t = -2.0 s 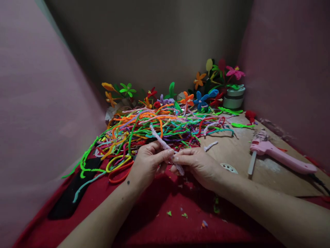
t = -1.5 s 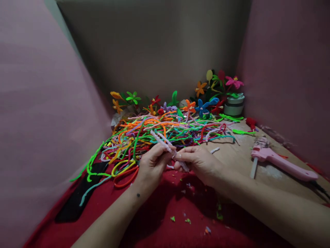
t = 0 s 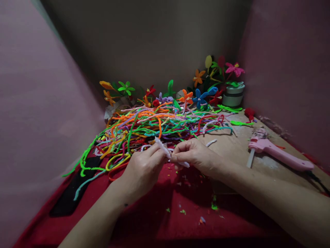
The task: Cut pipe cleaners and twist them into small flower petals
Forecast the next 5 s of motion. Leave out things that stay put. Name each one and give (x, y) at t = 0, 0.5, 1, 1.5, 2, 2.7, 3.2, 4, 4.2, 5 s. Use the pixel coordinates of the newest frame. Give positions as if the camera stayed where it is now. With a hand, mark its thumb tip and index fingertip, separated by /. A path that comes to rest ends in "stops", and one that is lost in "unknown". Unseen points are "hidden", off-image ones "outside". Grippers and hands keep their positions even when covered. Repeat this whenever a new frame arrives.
lavender pipe cleaner petal: (168, 152) (172, 152) (171, 155) (170, 141) (171, 139) (176, 144) (175, 153) (176, 148) (177, 148) (177, 154)
left hand: (163, 158)/(169, 160) (164, 161)/(169, 163) (171, 154)/(167, 159) (175, 148)/(173, 154) (171, 142)/(170, 148) (169, 148)/(172, 154) (173, 149)/(173, 153) (175, 141)/(175, 145) (177, 141)/(175, 149) (178, 141)/(174, 149)
right hand: (173, 160)/(175, 164) (173, 159)/(179, 166) (179, 159)/(176, 165) (179, 151)/(180, 161) (175, 146)/(179, 152) (183, 143)/(178, 143) (175, 155)/(178, 163) (176, 153)/(180, 162) (175, 152)/(180, 161) (176, 154)/(183, 161)

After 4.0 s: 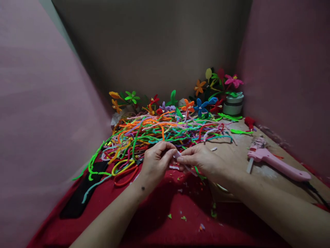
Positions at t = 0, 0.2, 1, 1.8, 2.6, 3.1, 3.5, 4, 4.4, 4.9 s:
lavender pipe cleaner petal: (177, 156) (178, 156) (178, 162) (186, 143) (179, 150) (177, 154) (180, 158) (179, 151) (180, 151) (182, 150)
left hand: (177, 150)/(176, 153) (178, 150)/(177, 157) (179, 149)/(176, 156) (176, 154)/(180, 152) (178, 160)/(180, 163) (175, 165)/(178, 167) (180, 163)/(184, 158) (184, 159)/(177, 152) (184, 161)/(179, 155) (185, 164)/(182, 151)
right hand: (178, 161)/(181, 169) (177, 159)/(182, 169) (177, 162)/(184, 169) (183, 146)/(184, 148) (184, 157)/(186, 162) (180, 161)/(183, 168) (181, 160)/(184, 165) (181, 159)/(184, 165) (179, 157)/(183, 164) (179, 152)/(181, 158)

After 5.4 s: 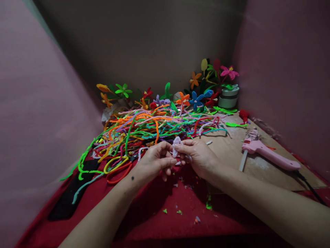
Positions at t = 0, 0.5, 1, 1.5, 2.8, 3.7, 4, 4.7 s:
lavender pipe cleaner petal: (176, 145) (177, 144) (175, 142) (172, 139) (172, 143) (174, 142) (174, 142) (169, 150)
left hand: (179, 161)/(174, 155) (179, 153)/(176, 161) (174, 149)/(174, 156) (170, 148)/(170, 151) (175, 151)/(170, 158) (174, 151)/(176, 155) (176, 151)/(175, 154) (170, 145)/(170, 148)
right hand: (174, 146)/(176, 152) (176, 143)/(177, 149) (177, 141)/(176, 146) (173, 151)/(176, 156) (174, 151)/(176, 151) (174, 145)/(177, 151) (174, 144)/(174, 148) (169, 158)/(171, 158)

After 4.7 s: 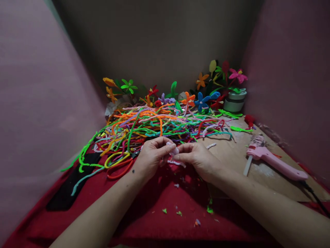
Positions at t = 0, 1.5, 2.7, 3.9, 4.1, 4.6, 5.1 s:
lavender pipe cleaner petal: (173, 149) (172, 152) (171, 154) (175, 150) (177, 146) (182, 145) (182, 150)
left hand: (175, 144)/(174, 147) (172, 144)/(167, 151) (178, 150)/(172, 155) (176, 141)/(173, 147) (176, 137)/(174, 144) (183, 141)/(180, 144) (186, 146)/(182, 149)
right hand: (173, 158)/(175, 157) (178, 153)/(177, 162) (173, 160)/(178, 167) (174, 155)/(182, 165) (176, 151)/(183, 160) (180, 152)/(187, 160) (182, 158)/(190, 165)

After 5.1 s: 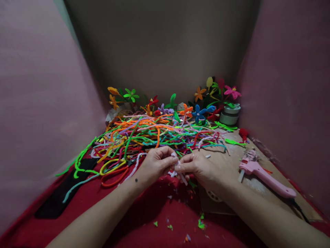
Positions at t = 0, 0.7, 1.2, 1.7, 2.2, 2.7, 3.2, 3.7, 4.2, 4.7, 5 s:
lavender pipe cleaner petal: (176, 161) (175, 163) (181, 151) (183, 151) (182, 153) (181, 156) (180, 156) (181, 157) (182, 159) (182, 161) (184, 157)
left hand: (180, 158)/(176, 160) (177, 157)/(177, 163) (181, 158)/(176, 163) (181, 159)/(179, 159) (180, 157)/(178, 164) (181, 158)/(177, 165) (180, 158)/(179, 158) (177, 156)/(177, 158) (174, 166)/(183, 163) (179, 161)/(176, 168) (175, 165)/(174, 169)
right hand: (175, 170)/(183, 177) (175, 168)/(182, 175) (179, 154)/(181, 160) (179, 156)/(180, 158) (180, 153)/(180, 156) (182, 150)/(183, 158) (180, 154)/(181, 159) (177, 159)/(178, 162) (180, 160)/(180, 162) (181, 160)/(177, 164) (180, 161)/(180, 165)

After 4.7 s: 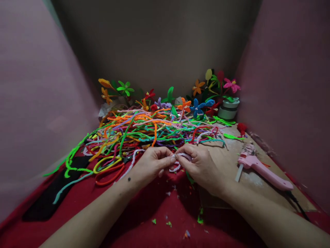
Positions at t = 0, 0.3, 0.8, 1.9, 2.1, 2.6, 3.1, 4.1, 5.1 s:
lavender pipe cleaner petal: (181, 157) (183, 153) (175, 161) (179, 154) (179, 156) (198, 137) (211, 131) hidden hidden
long lavender pipe cleaner: (174, 169) (174, 169) (174, 169) (174, 169) (174, 169) (174, 169) (174, 169) (168, 168) (175, 132)
left hand: (178, 157)/(174, 165) (174, 162)/(173, 165) (171, 153)/(176, 163) (178, 159)/(175, 168) (178, 161)/(174, 167) (194, 141)/(189, 146) (208, 128)/(206, 130) (153, 161)/(156, 165) (143, 143)/(143, 142)
right hand: (179, 156)/(176, 161) (178, 158)/(179, 162) (178, 159)/(176, 162) (179, 149)/(176, 154) (180, 151)/(175, 154) (161, 207)/(166, 195) (163, 206)/(177, 197) (188, 159)/(175, 150) (188, 141)/(178, 148)

